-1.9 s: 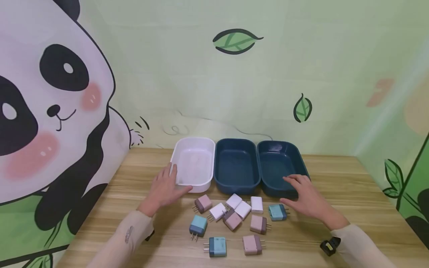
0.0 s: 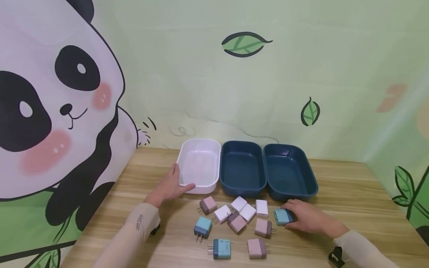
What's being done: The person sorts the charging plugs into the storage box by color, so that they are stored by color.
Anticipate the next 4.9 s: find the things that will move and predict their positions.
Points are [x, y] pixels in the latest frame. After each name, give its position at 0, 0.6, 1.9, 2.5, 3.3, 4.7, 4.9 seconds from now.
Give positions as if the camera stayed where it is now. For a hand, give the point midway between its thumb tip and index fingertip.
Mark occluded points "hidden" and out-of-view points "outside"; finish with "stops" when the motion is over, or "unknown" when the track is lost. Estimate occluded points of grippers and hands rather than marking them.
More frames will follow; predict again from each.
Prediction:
teal charging plug: [284, 217] [282, 210] [261, 190] [250, 183] [231, 177] [212, 173] [211, 173]
right hand: [274, 212] [273, 205] [254, 187] [244, 180] [227, 174] [209, 171] [208, 170]

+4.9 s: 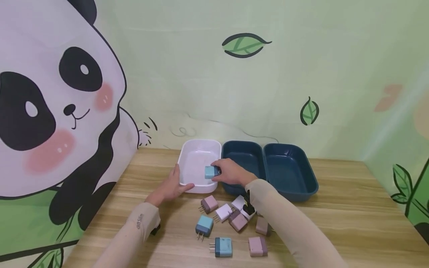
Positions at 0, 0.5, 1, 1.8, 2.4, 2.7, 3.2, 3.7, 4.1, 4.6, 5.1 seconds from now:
teal charging plug: [212, 172] [210, 171] [210, 169] [200, 179] stops
right hand: [209, 170] [208, 169] [208, 167] [208, 167] [215, 178] [218, 188] [221, 209] [221, 229] [218, 236] stops

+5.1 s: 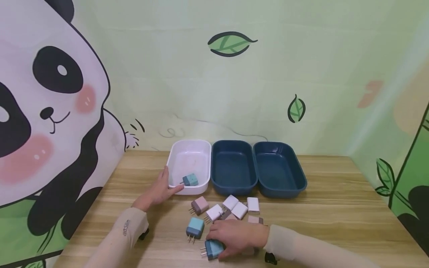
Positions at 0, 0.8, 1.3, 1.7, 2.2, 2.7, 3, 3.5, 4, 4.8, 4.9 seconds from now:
teal charging plug: [214, 249] [217, 220] [219, 205] [221, 195] [218, 181] [212, 170] [209, 169] [204, 169] [202, 168] [202, 166] [201, 171]
right hand: [210, 240] [212, 214] [214, 201] [215, 190] [213, 177] [208, 168] [204, 166] [200, 167] stops

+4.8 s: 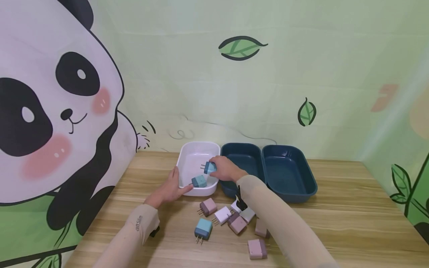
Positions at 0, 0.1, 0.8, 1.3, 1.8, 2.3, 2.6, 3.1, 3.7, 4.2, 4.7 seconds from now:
teal charging plug: [204, 229] [204, 229] [204, 229] [204, 229] [204, 229] [204, 229] [204, 229] [204, 230] [203, 230] [205, 231] [210, 221]
right hand: [207, 165] [207, 165] [210, 167] [209, 181] [208, 200] [204, 217] [203, 221] [202, 222] [201, 222] [203, 224] [207, 216]

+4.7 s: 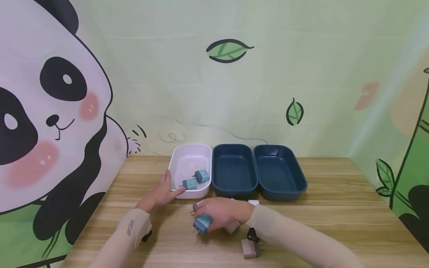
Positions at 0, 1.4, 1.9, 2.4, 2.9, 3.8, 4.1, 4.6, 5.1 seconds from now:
teal charging plug: [203, 223] [212, 179] [205, 172] [202, 168] [200, 167] [184, 173] stops
right hand: [200, 218] [207, 177] [201, 170] [199, 166] [197, 165] [198, 162] [200, 162] [203, 164] [208, 167]

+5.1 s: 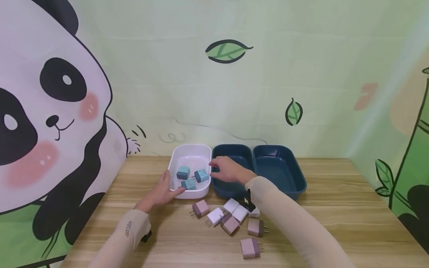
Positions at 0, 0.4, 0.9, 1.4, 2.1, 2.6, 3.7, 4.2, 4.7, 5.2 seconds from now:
pink charging plug: [200, 208] [200, 208] [200, 208] [202, 208] [201, 208] [201, 209] [206, 190] [211, 181] [218, 173] [218, 172]
left hand: [177, 175] [186, 176] [204, 197] [203, 203] [202, 205] [202, 204] [207, 185] [211, 176] [216, 171] [217, 169]
right hand: [208, 167] [219, 175] [237, 176] [243, 175] stops

